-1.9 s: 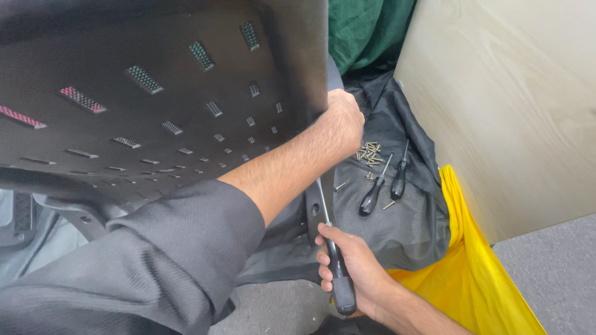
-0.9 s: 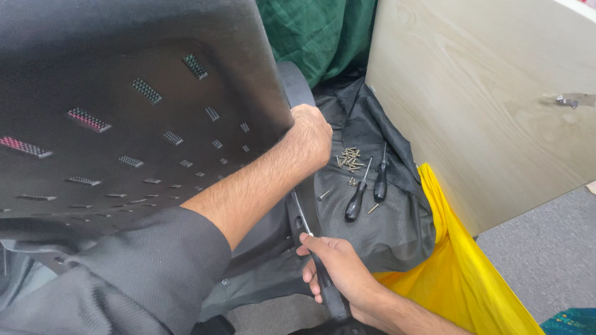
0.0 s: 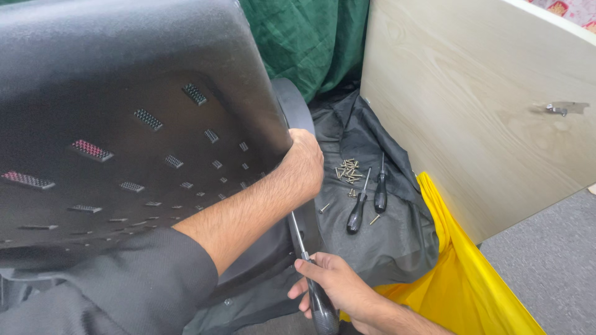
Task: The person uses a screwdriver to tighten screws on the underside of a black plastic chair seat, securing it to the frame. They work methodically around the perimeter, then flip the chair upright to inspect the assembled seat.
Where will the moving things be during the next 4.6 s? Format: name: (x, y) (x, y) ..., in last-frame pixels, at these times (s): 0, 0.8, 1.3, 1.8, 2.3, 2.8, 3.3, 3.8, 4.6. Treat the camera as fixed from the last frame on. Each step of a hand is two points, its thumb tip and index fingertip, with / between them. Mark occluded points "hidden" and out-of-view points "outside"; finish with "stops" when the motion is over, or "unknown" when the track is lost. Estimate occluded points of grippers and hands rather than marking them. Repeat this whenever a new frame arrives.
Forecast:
metal screw: hidden hidden (293, 201) (291, 202) (292, 200) (291, 201) hidden hidden (287, 212)
left hand: (289, 191)/(301, 173) (300, 197)/(305, 177) (300, 210)/(288, 209) (296, 207)/(288, 204) (296, 205)/(290, 203) (297, 205)/(290, 205) (299, 197)/(294, 192) (303, 181)/(307, 163) (306, 173)/(308, 159)
right hand: (298, 261)/(298, 271) (298, 258)/(295, 270) (298, 257)/(294, 271) (305, 258)/(289, 264) (297, 261)/(292, 271) (303, 256)/(290, 268) (301, 257)/(298, 274) (315, 249)/(297, 270) (313, 259)/(302, 272)

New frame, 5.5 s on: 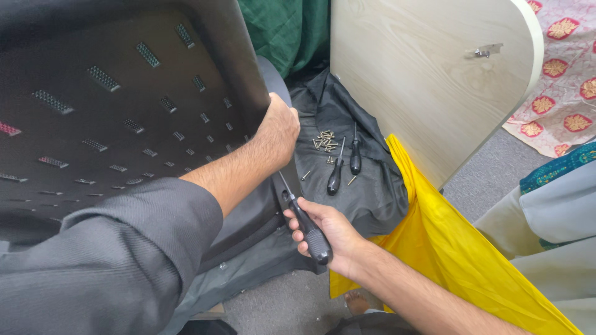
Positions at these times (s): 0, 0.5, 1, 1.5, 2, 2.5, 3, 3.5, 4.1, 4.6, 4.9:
right hand: (300, 199)/(289, 214) (303, 197)/(289, 215) (303, 198)/(291, 215) (301, 198)/(289, 214) (302, 203)/(290, 220) (286, 211)/(293, 225) (289, 216)/(295, 229) (298, 208)/(294, 224) (301, 209)/(301, 224) (298, 208)/(307, 223) (294, 205)/(301, 215)

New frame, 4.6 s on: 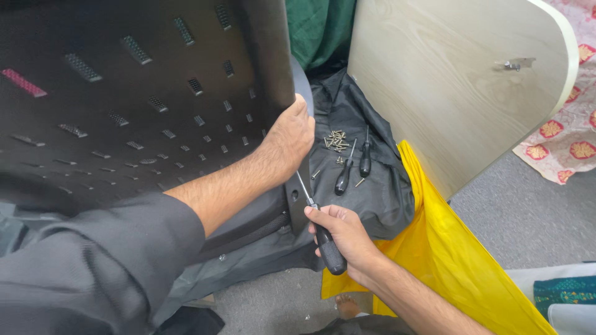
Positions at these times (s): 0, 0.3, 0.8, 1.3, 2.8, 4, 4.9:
large black-handled screwdriver: (319, 224) (315, 225) (304, 219) (295, 228) (290, 217) (291, 224) (305, 226)
left hand: (289, 151)/(292, 127) (295, 154)/(295, 133) (296, 191)/(305, 206) (295, 198)/(303, 209) (290, 184)/(298, 196) (288, 189)/(303, 192) (294, 190)/(308, 192)
right hand: (308, 209)/(315, 225) (304, 206)/(310, 217) (306, 211)/(303, 223) (291, 146)/(273, 99) (293, 148)/(285, 117) stops

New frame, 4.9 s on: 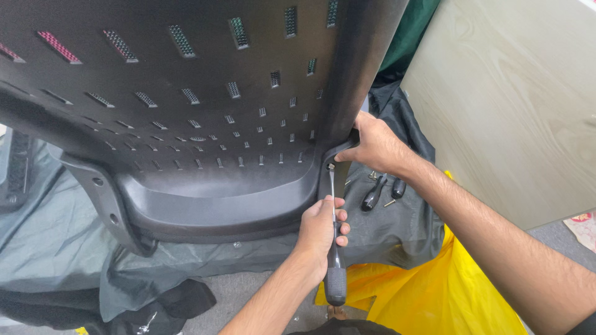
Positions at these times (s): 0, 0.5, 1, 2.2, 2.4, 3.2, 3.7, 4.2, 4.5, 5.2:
large black-handled screwdriver: (333, 239) (334, 236) (338, 236) (305, 200) (302, 194) (307, 193) (306, 192) (310, 195) (322, 199) (385, 211)
left hand: (330, 200)/(344, 205) (334, 192)/(340, 204) (335, 190)/(343, 201) (336, 176)/(324, 173) (335, 173)/(323, 168) (333, 172)/(326, 170) (336, 173)/(328, 171) (342, 172)/(330, 168) (334, 158)/(342, 174) (383, 157)/(387, 136)
right hand: (339, 160)/(339, 127) (339, 161)/(339, 126) (339, 161)/(340, 128) (341, 160)/(339, 124) (344, 161)/(341, 125) (340, 164)/(335, 119) (345, 163)/(336, 123) (342, 143)/(338, 118) (372, 167)/(366, 158) (374, 218)/(367, 218)

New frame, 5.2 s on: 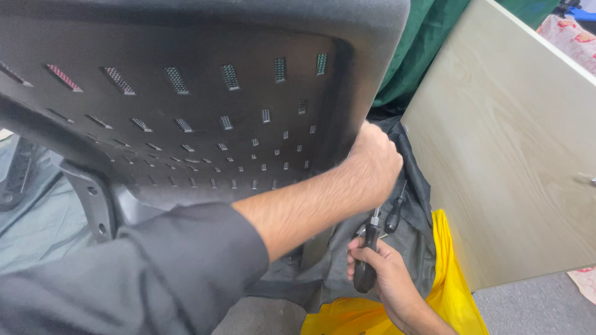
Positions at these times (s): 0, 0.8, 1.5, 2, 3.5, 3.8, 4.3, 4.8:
large black-handled screwdriver: (370, 244) (352, 265) (327, 276) (325, 274) (325, 268) (331, 268) (330, 262) (330, 267)
left hand: (369, 190)/(375, 170) (344, 178)/(356, 165) (334, 186)/(352, 168) (344, 206)/(345, 198) (327, 208)/(323, 199) stops
right hand: (357, 250)/(351, 249) (353, 268)/(340, 275) (326, 269)/(324, 281) (321, 261)/(318, 274) (318, 249)/(313, 259) (320, 250)/(322, 261) (325, 244)/(319, 255) (330, 249)/(310, 254)

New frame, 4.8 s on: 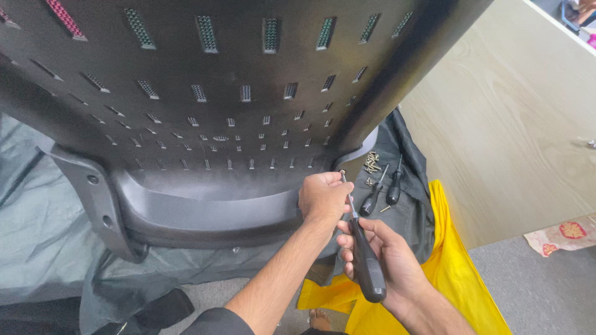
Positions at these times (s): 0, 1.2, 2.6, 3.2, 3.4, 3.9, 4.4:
right hand: (363, 221)/(342, 227) (362, 219)/(342, 232) (361, 226)/(342, 239) (352, 228)/(349, 249) (367, 218)/(346, 234) (366, 220)/(344, 235) (352, 222)/(345, 237)

